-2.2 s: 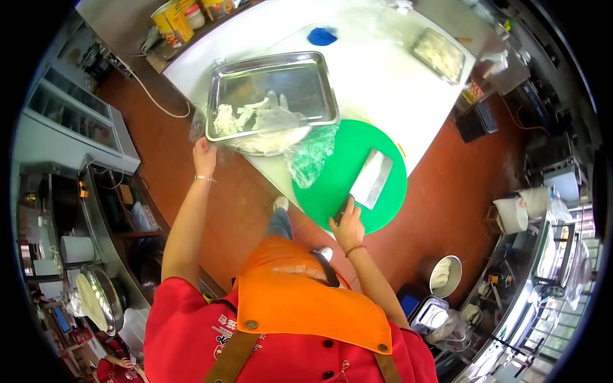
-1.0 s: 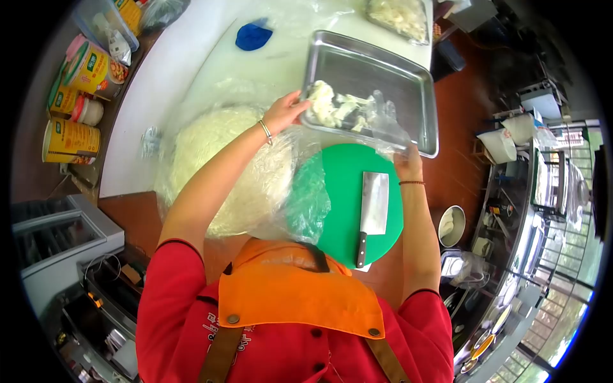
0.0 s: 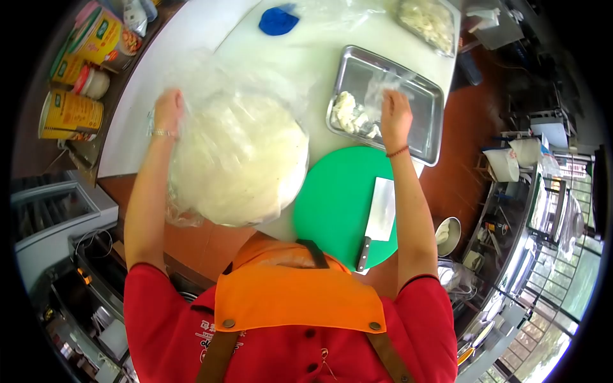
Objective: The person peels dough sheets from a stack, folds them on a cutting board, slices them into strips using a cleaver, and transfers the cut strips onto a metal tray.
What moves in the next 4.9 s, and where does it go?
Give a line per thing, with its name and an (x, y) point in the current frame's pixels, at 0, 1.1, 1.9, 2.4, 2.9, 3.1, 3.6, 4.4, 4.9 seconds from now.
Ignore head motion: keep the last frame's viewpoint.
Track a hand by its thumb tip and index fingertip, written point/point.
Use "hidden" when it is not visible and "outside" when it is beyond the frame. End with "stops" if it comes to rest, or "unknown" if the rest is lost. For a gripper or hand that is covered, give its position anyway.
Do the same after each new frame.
steel cleaver with dark handle: (379, 215) (379, 215) (379, 215) (379, 215) (379, 215) (379, 215) (379, 215) (380, 217) (383, 158)
clear plastic cover sheet: (225, 134) (190, 111) (171, 104) stops
thin white dough sheet: (241, 158) (241, 158) (241, 158) (251, 157) (247, 163) (259, 167) (275, 177) (265, 166) (264, 168)
left hand: (176, 95)/(178, 99) (159, 98)/(162, 102) (191, 121)/(195, 108) (196, 116)/(194, 118) (217, 132)/(217, 130) (203, 154)/(202, 149) (248, 237)/(250, 227) (222, 195)/(215, 196) (223, 207)/(220, 204)
right hand: (389, 98)/(384, 94) (282, 185)/(287, 175) (265, 141)/(268, 122) (259, 104)/(261, 98) (219, 120)/(209, 111) (240, 120)/(233, 120) (303, 174)/(300, 170) (357, 246)/(367, 248) (381, 193)/(394, 195)

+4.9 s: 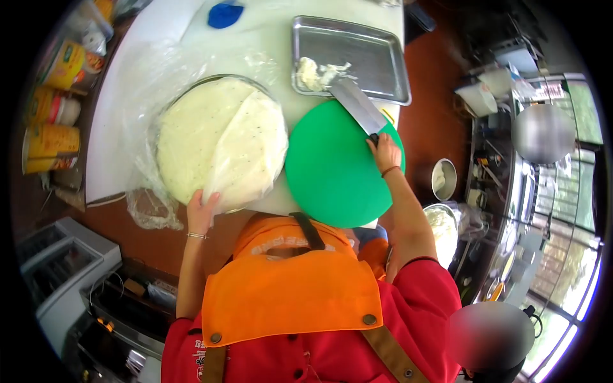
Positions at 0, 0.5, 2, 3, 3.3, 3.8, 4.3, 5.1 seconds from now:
steel cleaver with dark handle: (359, 108) (357, 108) (357, 108) (350, 122) (347, 120) (352, 121) stops
thin white dough sheet: (247, 151) (251, 157) (372, 172) (334, 156) stops
thin white dough sheet: (192, 132) (192, 132) (192, 132) (236, 142) stops
left hand: (216, 193)/(213, 193) (224, 194)/(223, 187) (311, 160)/(315, 141) (201, 91)/(198, 90) (200, 96)/(196, 94) (199, 93)/(197, 92) stops
right hand: (368, 141)/(380, 140) (251, 106)/(238, 97) (398, 148)/(404, 141) (392, 136)/(390, 130) (372, 130)/(368, 117) (289, 128)/(284, 117) (291, 144)/(289, 133) (286, 145)/(284, 135)

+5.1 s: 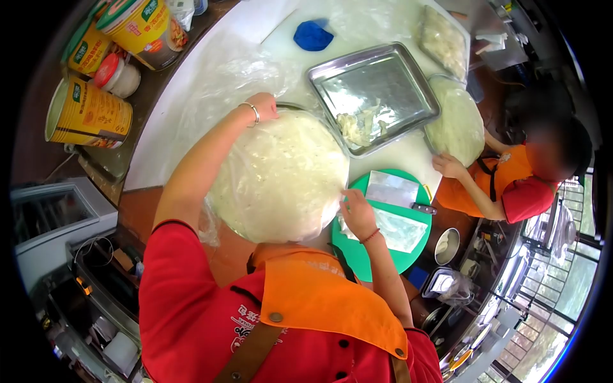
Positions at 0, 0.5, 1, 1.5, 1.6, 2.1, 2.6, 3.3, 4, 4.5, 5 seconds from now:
rectangular metal tray: (374, 98) (374, 98) (374, 98) (374, 98) (374, 98) (374, 98) (374, 98) (374, 98) (359, 76) (364, 71) (395, 123)
thin white dough sheet: (281, 174) (278, 179) (286, 182) (277, 198) (279, 210) (284, 213) (312, 237) (399, 253) (378, 227) stops
left hand: (274, 119)/(270, 114) (283, 118)/(281, 116) (290, 139)/(288, 133) (228, 163)/(226, 160) (234, 195)/(231, 191) (240, 205)/(236, 192) (269, 235)/(265, 236) (362, 240)/(357, 237) (363, 135)/(353, 132) (365, 113)/(362, 114) (353, 140)/(354, 135)
right hand: (343, 203)/(344, 193) (324, 177)/(325, 164) (307, 141)/(304, 128) (319, 162)/(319, 158) (326, 184)/(326, 180) (332, 186)/(334, 174) (353, 235)/(351, 230) (437, 262)/(434, 260) (421, 210)/(421, 207) (421, 211)/(420, 208) (460, 181)/(445, 171)

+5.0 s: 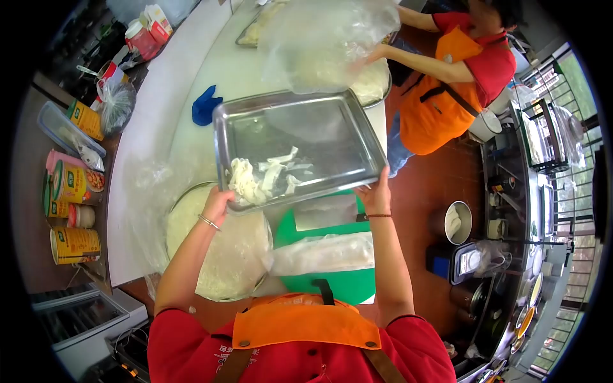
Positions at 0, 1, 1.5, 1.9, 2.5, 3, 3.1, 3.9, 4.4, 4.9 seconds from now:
rectangular metal tray: (299, 146) (328, 150) stops
steel cleaver with dark handle: (330, 213) (330, 213) (340, 221) (407, 258) (393, 265) (388, 258) (385, 259) (366, 256) (360, 256) (355, 260)
thin white dough sheet: (323, 255) (323, 255) (331, 245) (297, 248) stops
left hand: (236, 194)/(236, 189) (278, 215)/(279, 198) (293, 259)/(289, 248) (313, 239)/(327, 225) (394, 240)/(396, 239) (385, 242)/(387, 235) (383, 244)/(386, 237) (364, 244)/(366, 236) (359, 249)/(361, 240) (346, 239)/(349, 234)
right hand: (385, 167)/(369, 165) (371, 234)/(369, 228) (375, 237)/(377, 231) (398, 287)/(402, 290) (386, 286)/(393, 291) (381, 285)/(388, 287) (379, 286)/(386, 289) (364, 282)/(373, 283) (360, 280)/(368, 281) (357, 293)/(367, 291)

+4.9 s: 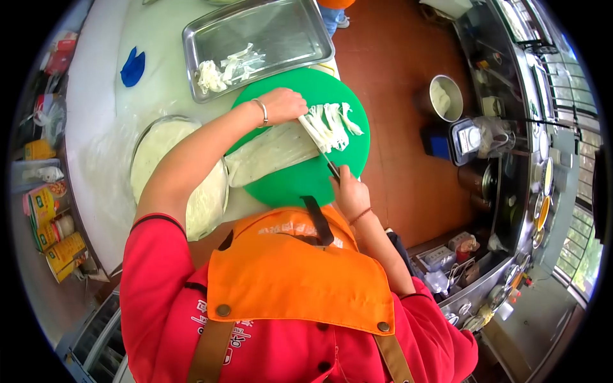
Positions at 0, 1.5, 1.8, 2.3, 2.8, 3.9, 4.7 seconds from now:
steel cleaver with dark handle: (315, 142) (289, 145) (283, 151) (273, 154) (262, 155) (368, 134) (285, 130)
bunch of cut dough strips: (331, 125) (331, 125) (331, 125) (331, 125) (331, 125) (301, 135) (274, 122)
left hand: (295, 120)/(296, 112) (279, 136)/(275, 124) (274, 139)/(271, 129) (267, 149)/(265, 135) (259, 157)/(253, 143) (262, 159)/(257, 147) (287, 123)/(258, 115)
right hand: (330, 180)/(341, 176) (296, 183)/(309, 182) (292, 185)/(305, 184) (286, 189)/(299, 188) (279, 193)/(291, 191) (373, 172)/(373, 182) (301, 167)/(306, 166)

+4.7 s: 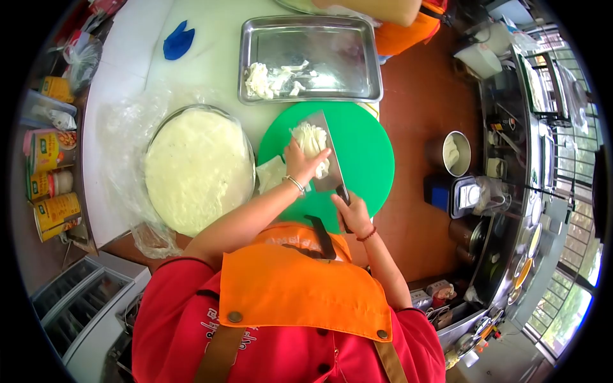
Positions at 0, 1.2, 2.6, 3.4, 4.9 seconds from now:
steel cleaver with dark handle: (325, 157) (354, 145) (348, 172) (351, 176) (324, 168)
thin white dough sheet: (271, 173) (284, 181) (325, 178) (325, 178) (312, 172)
bunch of cut dough strips: (312, 146) (290, 80) stops
left hand: (329, 152)/(301, 135) (287, 177)/(282, 166) (311, 153)/(317, 141) (339, 162)/(340, 153) (308, 191)/(319, 182)
right hand: (333, 196)/(335, 196) (364, 188)/(370, 188) (358, 212)/(361, 213) (356, 201)/(363, 204) (335, 198)/(344, 201)

